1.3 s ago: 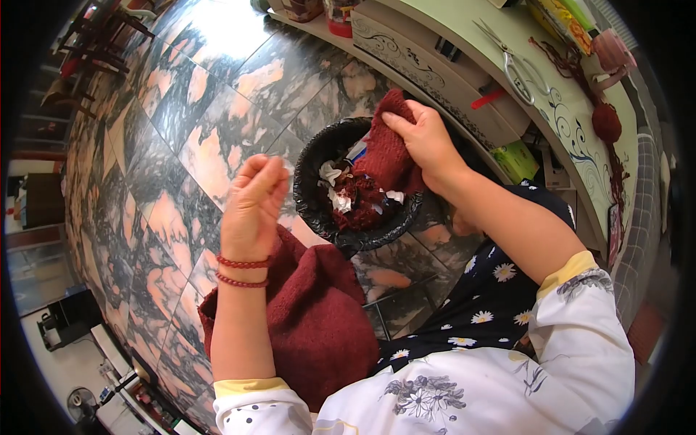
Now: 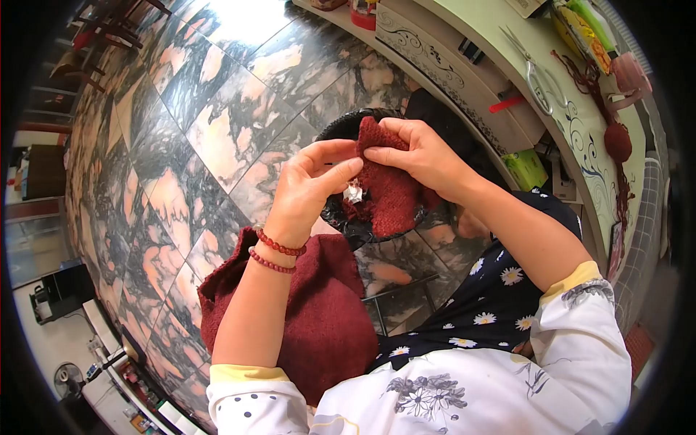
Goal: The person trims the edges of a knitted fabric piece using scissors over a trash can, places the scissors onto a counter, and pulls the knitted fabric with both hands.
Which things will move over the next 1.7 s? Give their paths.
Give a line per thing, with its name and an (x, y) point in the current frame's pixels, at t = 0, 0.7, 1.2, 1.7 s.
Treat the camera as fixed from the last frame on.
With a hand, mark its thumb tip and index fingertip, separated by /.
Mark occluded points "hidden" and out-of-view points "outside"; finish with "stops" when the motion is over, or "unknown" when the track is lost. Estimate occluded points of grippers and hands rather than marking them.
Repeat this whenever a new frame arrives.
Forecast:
left hand: (355, 162)/(353, 151) (305, 136)/(311, 135) (349, 158)/(349, 155) (352, 165)/(356, 162)

